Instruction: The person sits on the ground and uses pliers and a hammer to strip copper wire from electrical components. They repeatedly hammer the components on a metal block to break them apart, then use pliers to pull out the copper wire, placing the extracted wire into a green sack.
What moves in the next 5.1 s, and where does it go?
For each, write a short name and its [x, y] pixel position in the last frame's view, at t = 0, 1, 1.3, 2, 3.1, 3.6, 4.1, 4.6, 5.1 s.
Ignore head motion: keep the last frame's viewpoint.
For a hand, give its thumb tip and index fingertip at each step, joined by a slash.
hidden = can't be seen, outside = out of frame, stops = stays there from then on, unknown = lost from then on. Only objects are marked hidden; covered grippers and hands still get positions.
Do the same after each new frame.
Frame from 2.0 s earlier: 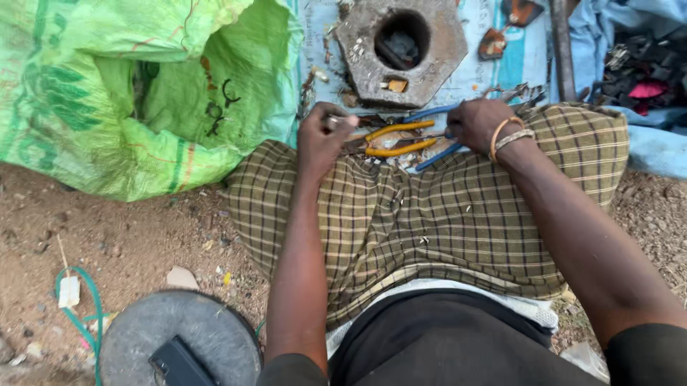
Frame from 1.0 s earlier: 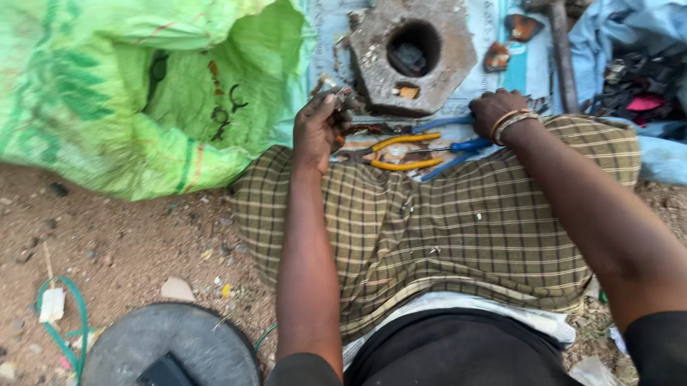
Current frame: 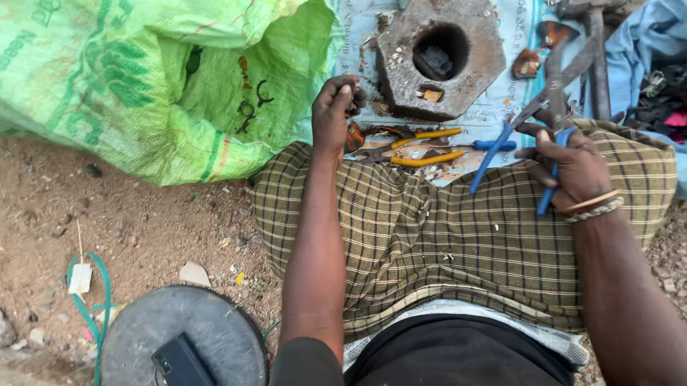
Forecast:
blue-handled metal snips: [545, 116] [546, 82] stops
copper wire coil on ferrite core: [354, 138] [408, 131] [413, 116] [412, 111] [398, 155] [419, 148] [419, 144] [420, 138] [436, 141]
left hand: [344, 85]/[352, 78] [398, 131]/[401, 128] [381, 102]/[383, 101] [352, 95]/[362, 84] [351, 126]/[340, 104] [430, 59]/[413, 51] [428, 72]/[468, 37] [428, 146]/[418, 122] [434, 164]/[437, 123]
right hand: [538, 131]/[538, 108] [429, 130]/[426, 114] [446, 116]/[447, 102] [450, 110]/[445, 98] [422, 153]/[418, 145] [416, 155]/[412, 145] [496, 126]/[501, 84] [515, 86]/[519, 68] [448, 148]/[446, 130]

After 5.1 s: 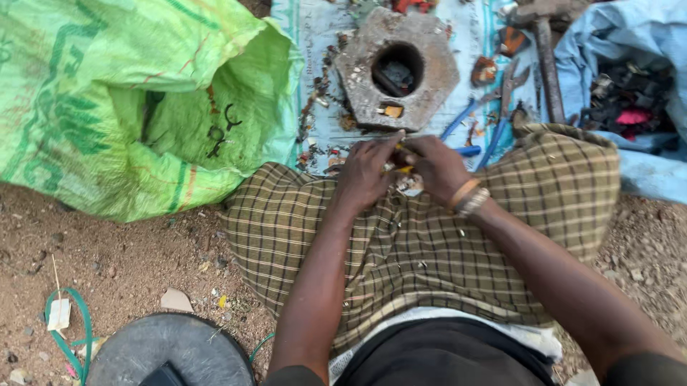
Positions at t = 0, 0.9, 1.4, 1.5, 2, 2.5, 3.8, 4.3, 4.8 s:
steel hammer: [545, 51] [545, 51] [550, 40] [561, 43] [565, 37] [552, 46] [438, 75] [427, 106] [451, 138]
copper wire coil on ferrite core: [399, 157] [393, 131] [366, 98] [373, 96] [370, 99] [361, 94] [361, 93] [360, 107] [357, 96]
left hand: [400, 178]/[401, 138] [399, 137]/[386, 129] [374, 111]/[359, 82] [373, 115]/[365, 85] [368, 116]/[362, 82] [360, 109]/[351, 81] [358, 110]/[350, 79] [359, 112]/[350, 81] [374, 105]/[357, 88]
right hand: [413, 162]/[410, 145] [425, 134]/[421, 129] [513, 84]/[524, 85] [532, 76]/[546, 79] [546, 58]/[565, 48] [540, 48]/[541, 51] [418, 111]/[434, 81] [421, 126]/[434, 91] [438, 152]/[459, 133]

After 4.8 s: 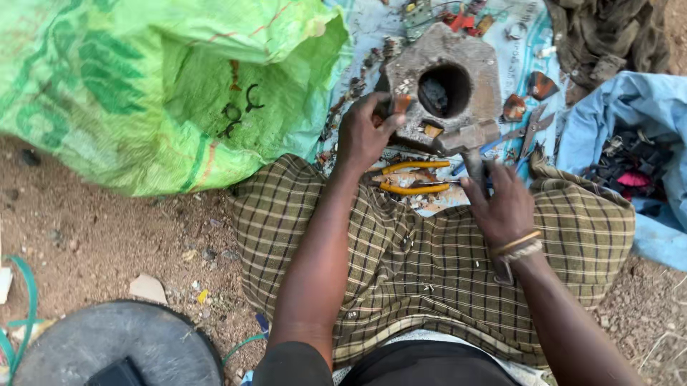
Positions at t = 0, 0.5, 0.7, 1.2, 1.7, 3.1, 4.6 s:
steel hammer: [474, 166] [475, 176] [476, 180] [477, 190] [513, 150] [462, 145] [410, 214]
copper wire coil on ferrite core: [395, 106] [401, 134] [409, 119] [410, 112] [430, 120] [408, 129] [422, 145]
left hand: [404, 119]/[389, 99] [408, 113]/[408, 122] [413, 134]/[401, 121] [403, 125]/[403, 111] [413, 129]/[411, 122] [410, 129]/[396, 102] [422, 136]/[421, 138]
right hand: [461, 177]/[483, 162] [420, 134]/[425, 121] [437, 122]/[443, 108] [473, 186]/[467, 188] [504, 169]/[492, 170] [456, 149]/[456, 151] [435, 154]/[435, 155]

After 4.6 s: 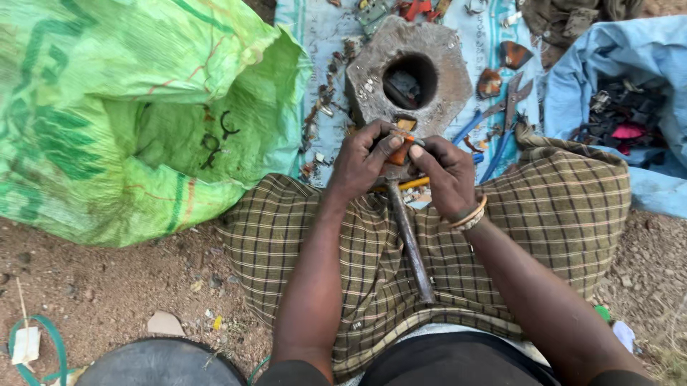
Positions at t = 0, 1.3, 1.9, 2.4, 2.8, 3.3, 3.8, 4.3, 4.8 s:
copper wire coil on ferrite core: [400, 148] [352, 143] [358, 141] [370, 139] [382, 144] [373, 150] [377, 146] [378, 155] [383, 160]
left hand: [397, 140]/[399, 141] [360, 138]/[354, 125] [362, 131]/[367, 121] [370, 132]/[372, 121] [379, 140]/[378, 128] [369, 128]/[372, 121] [366, 128]/[371, 121] [373, 131]/[376, 124] [377, 139]/[381, 130]
right hand: [414, 156]/[415, 156] [495, 125]/[479, 142] [485, 136]/[487, 131] [598, 109]/[603, 98] [395, 142]/[401, 121] [389, 136]/[400, 125] [390, 133]/[395, 124] [387, 144]/[390, 124] [410, 132]/[402, 124]

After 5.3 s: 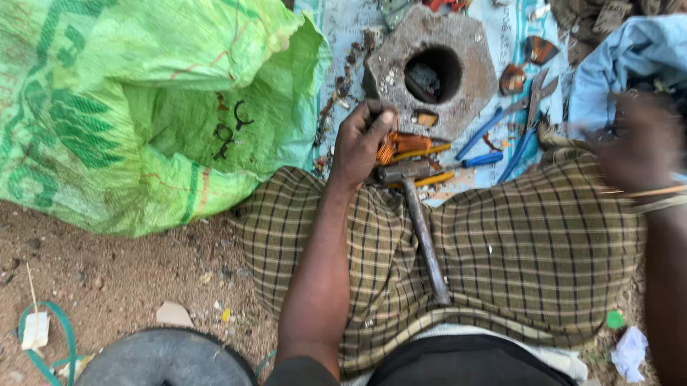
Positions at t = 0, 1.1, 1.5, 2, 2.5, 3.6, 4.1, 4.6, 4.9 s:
copper wire coil on ferrite core: [399, 145] [404, 141] [404, 143] [418, 126] [410, 137] [419, 151] [424, 148] [412, 137] [409, 133]
small metal clip: hidden hidden hidden hidden hidden hidden [427, 127] [445, 160] [438, 163]
left hand: [390, 113]/[394, 111] [404, 113]/[403, 113] [399, 110]/[396, 113] [415, 120]/[410, 120] [422, 136]/[421, 115] [413, 129]/[411, 121] [419, 130]/[417, 117] [411, 135]/[413, 117] [408, 136]/[410, 115]
right hand: [565, 129]/[582, 102] [422, 133]/[433, 120] [422, 133]/[433, 124] [436, 134]/[442, 118] [436, 117]/[433, 123] [427, 137]/[435, 132] [432, 134]/[439, 128] [423, 146]/[428, 136] [417, 152]/[423, 141]

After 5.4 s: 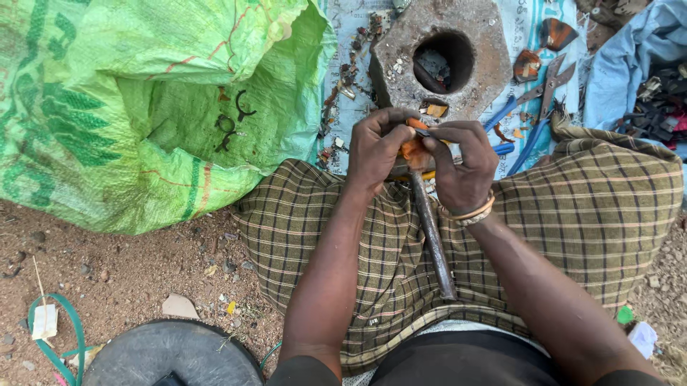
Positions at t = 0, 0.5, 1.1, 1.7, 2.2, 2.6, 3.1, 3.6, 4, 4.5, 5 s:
copper wire coil on ferrite core: [414, 144] [414, 146] [406, 146] [399, 152] [411, 156] [410, 133] [428, 134] [401, 123] [413, 132] [415, 118] [417, 144]
left hand: [410, 130]/[417, 119] [410, 120]/[417, 118] [402, 118]/[406, 116] [362, 99]/[364, 91] [411, 124]/[412, 120] [392, 129]/[390, 79] [421, 144]/[412, 117] [379, 106]/[370, 110] [409, 136]/[398, 105] [426, 140]/[418, 130] [417, 138]/[411, 117]
right hand: [432, 137]/[438, 132] [430, 135]/[437, 128] [617, 113]/[646, 83] [414, 168]/[405, 145] [422, 167]/[418, 149] [436, 156]/[434, 131] [437, 150]/[440, 127] [431, 166]/[434, 150] [448, 152]/[448, 137] [443, 146]/[452, 134] [456, 155]/[460, 145]

